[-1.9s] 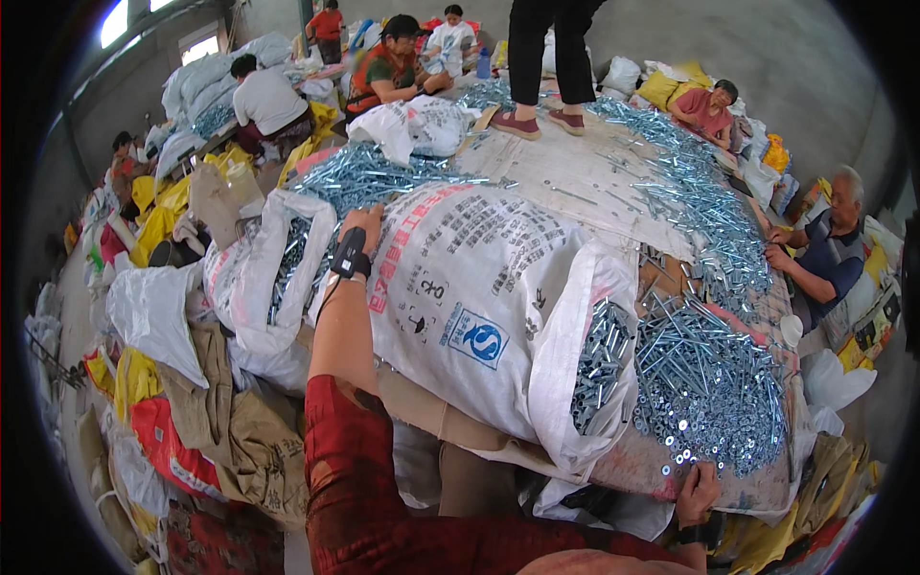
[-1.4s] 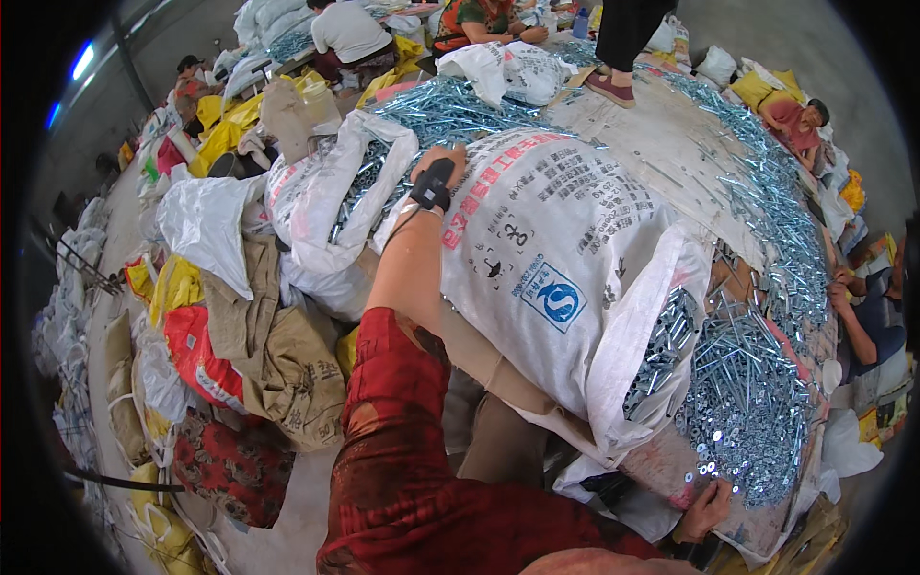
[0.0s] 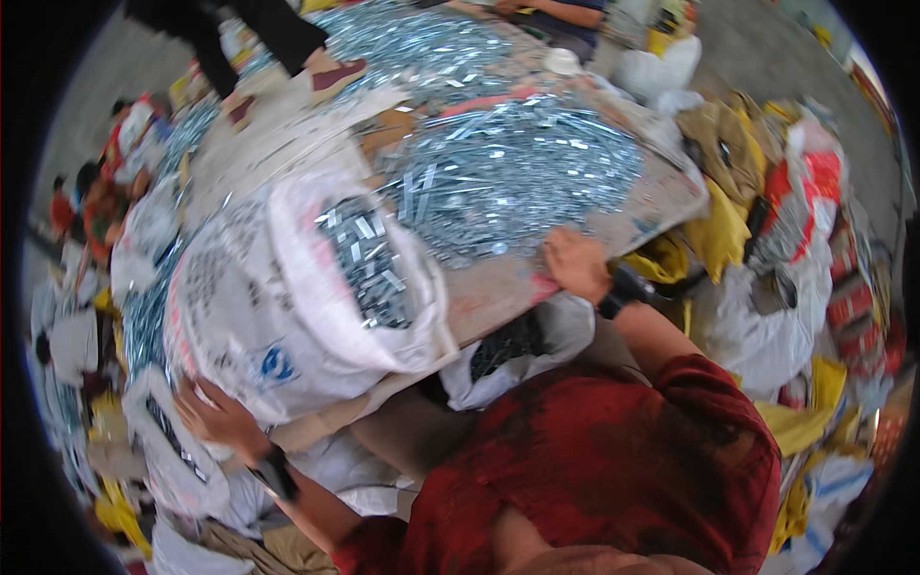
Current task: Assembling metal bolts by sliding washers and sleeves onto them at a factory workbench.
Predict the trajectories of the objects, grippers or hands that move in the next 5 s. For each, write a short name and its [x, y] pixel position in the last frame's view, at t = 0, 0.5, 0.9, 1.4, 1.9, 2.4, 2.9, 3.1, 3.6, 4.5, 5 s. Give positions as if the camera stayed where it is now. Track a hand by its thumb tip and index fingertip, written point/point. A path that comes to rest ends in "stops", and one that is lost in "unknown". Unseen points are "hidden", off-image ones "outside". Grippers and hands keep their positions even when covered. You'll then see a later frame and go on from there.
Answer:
three-pronged metal hand rake: [643, 147] [643, 147] [643, 147] [643, 147] [643, 147] [589, 122] [341, 271] [301, 285] [88, 457] [112, 357] [130, 381]
left hand: [202, 385]/[192, 384] [417, 418]/[414, 421] [405, 426]/[404, 432] unknown
right hand: [548, 252]/[550, 247] [646, 162]/[650, 151] [648, 156]/[653, 149] [678, 167]/[682, 164] [643, 173]/[651, 165] [591, 144]/[600, 137] [442, 303]/[432, 272] [427, 327]/[397, 296] [486, 270]/[468, 256] [498, 277]/[481, 265] [517, 286]/[496, 265]

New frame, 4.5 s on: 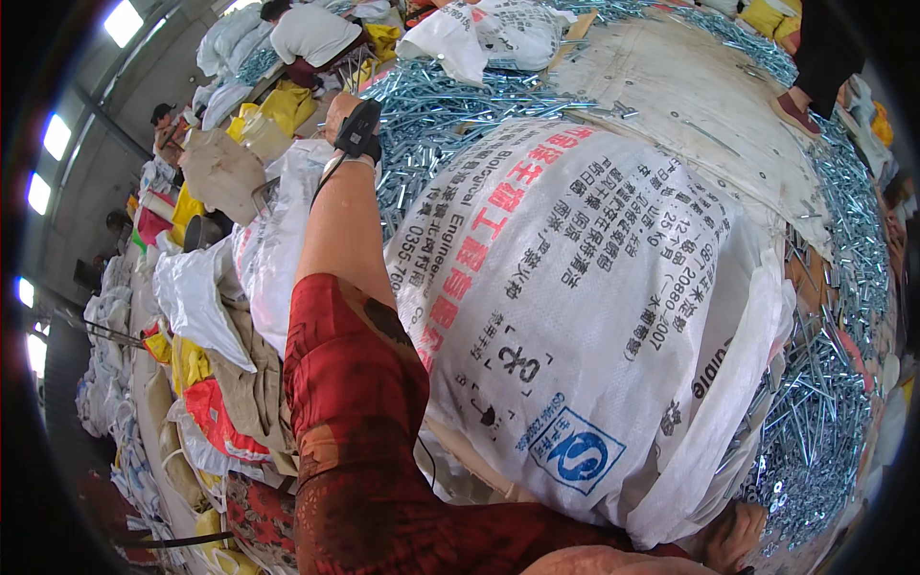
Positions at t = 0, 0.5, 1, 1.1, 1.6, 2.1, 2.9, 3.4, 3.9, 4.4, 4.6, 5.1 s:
three-pronged metal hand rake: [352, 83] [347, 120] [385, 136] [385, 136] [388, 184] [388, 83] [832, 401] hidden [828, 455] [831, 510] [830, 531] [830, 531]
left hand: [365, 106]/[361, 111] [385, 123]/[376, 128] [386, 166]/[384, 162] [382, 175]/[378, 170] [384, 237]/[380, 211] [387, 187]/[376, 130] [784, 446]/[807, 410] [842, 502]/[854, 487] [792, 506]/[793, 508] unknown
right hand: [731, 517]/[740, 501] [721, 524]/[738, 501] [732, 514]/[737, 501] [731, 514]/[737, 500] [736, 507]/[741, 495] [734, 505]/[738, 499] [727, 504]/[733, 502] [698, 504]/[707, 485] [651, 534]/[662, 525] [719, 501]/[724, 499] [730, 504]/[733, 501] [738, 509]/[740, 503]

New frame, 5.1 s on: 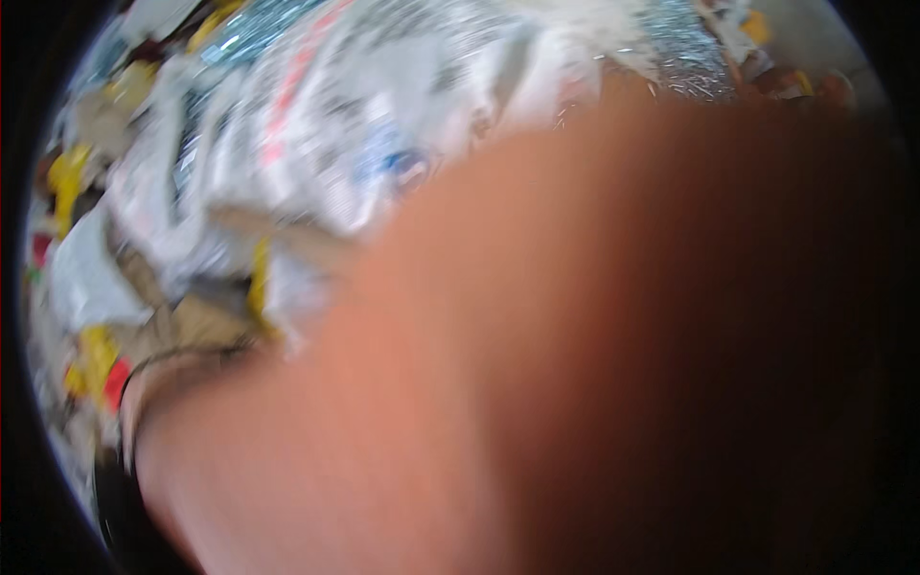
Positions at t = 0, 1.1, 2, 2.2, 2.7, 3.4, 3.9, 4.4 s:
handful of silver bolts: hidden hidden hidden [279, 21] [259, 25] outside [718, 135] hidden
left hand: [690, 297]/[713, 251] [280, 49]/[292, 5] [284, 41]/[292, 25] [284, 47]/[289, 30] [280, 50]/[277, 26] outside [712, 159]/[717, 132] [627, 52]/[641, 31]
right hand: [635, 280]/[634, 272] [637, 286]/[636, 278] [640, 290]/[638, 283] [635, 287]/[633, 279] [636, 286]/[632, 279] [617, 280]/[620, 274] [605, 278]/[612, 270] [618, 276]/[621, 270]

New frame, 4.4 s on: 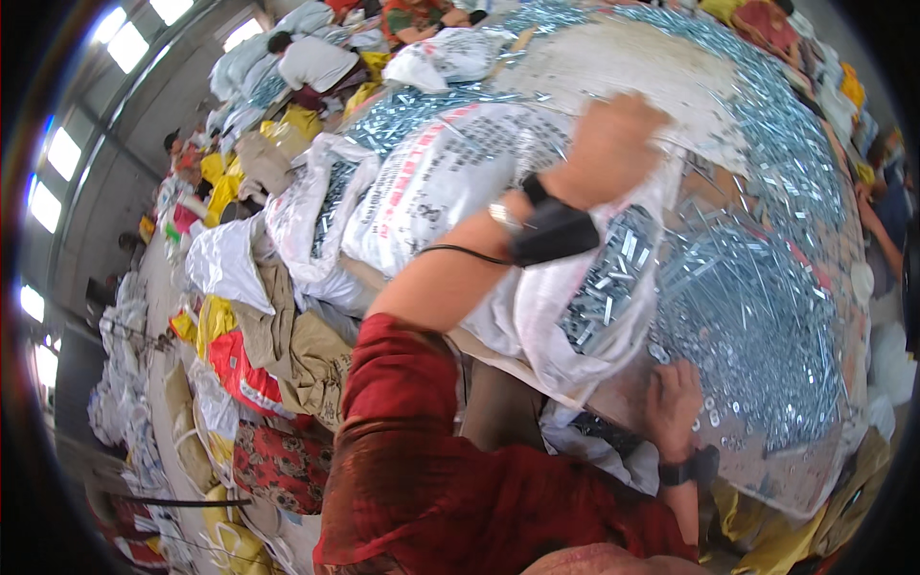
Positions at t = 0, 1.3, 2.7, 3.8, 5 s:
handful of silver bolts: hidden hidden [365, 89] [754, 214] hidden
left hand: [632, 153]/[642, 127] [408, 139]/[406, 132] [386, 101]/[378, 100] [764, 227]/[767, 206] [376, 154]/[382, 141]
right hand: [647, 374]/[648, 368] [667, 380]/[663, 375] [669, 376]/[664, 369] [633, 374]/[638, 366] [665, 371]/[662, 368]

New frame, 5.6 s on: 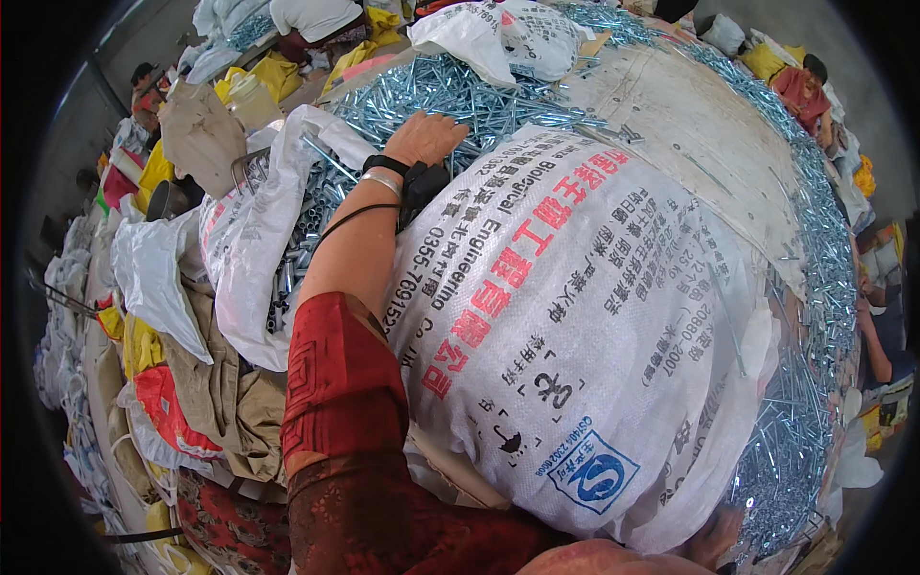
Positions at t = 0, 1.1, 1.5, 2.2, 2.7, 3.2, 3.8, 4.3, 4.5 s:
handful of silver bolts: [443, 126] [737, 79] [832, 375] hidden hidden hidden hidden hidden hidden
left hand: [452, 144]/[460, 137] [726, 102]/[716, 61] [828, 396]/[821, 381] [526, 31]/[513, 28] [485, 146]/[497, 98] [491, 137]/[495, 111] [485, 127]/[472, 121] [479, 120]/[472, 121] [483, 133]/[474, 125]
right hand: [719, 515]/[717, 515] [701, 509]/[708, 511] [694, 518]/[702, 511] [712, 510]/[715, 506] [718, 512]/[717, 512] [715, 520]/[714, 522] [712, 518]/[719, 515] [716, 510]/[717, 510] [717, 510]/[718, 510]

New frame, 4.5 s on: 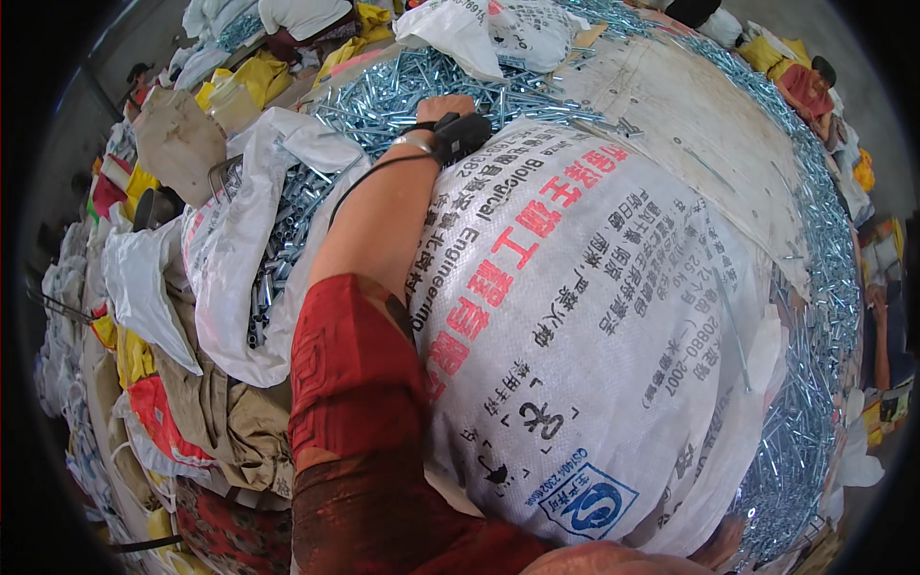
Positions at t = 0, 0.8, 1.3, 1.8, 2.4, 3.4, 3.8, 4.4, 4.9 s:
handful of silver bolts: [448, 101] outside [854, 400] hidden hidden hidden hidden hidden hidden
left hand: [470, 127]/[461, 119] [643, 16]/outside [836, 416]/[840, 402] [744, 108]/[721, 52] [406, 140]/[395, 110] [398, 96]/[394, 90] [518, 115]/[536, 84] [501, 124]/[508, 74] [497, 126]/[521, 102]
right hand: [716, 520]/[718, 519] [699, 530]/[704, 526] [697, 523]/[703, 526] [703, 517]/[706, 519] [717, 519]/[716, 520] stops

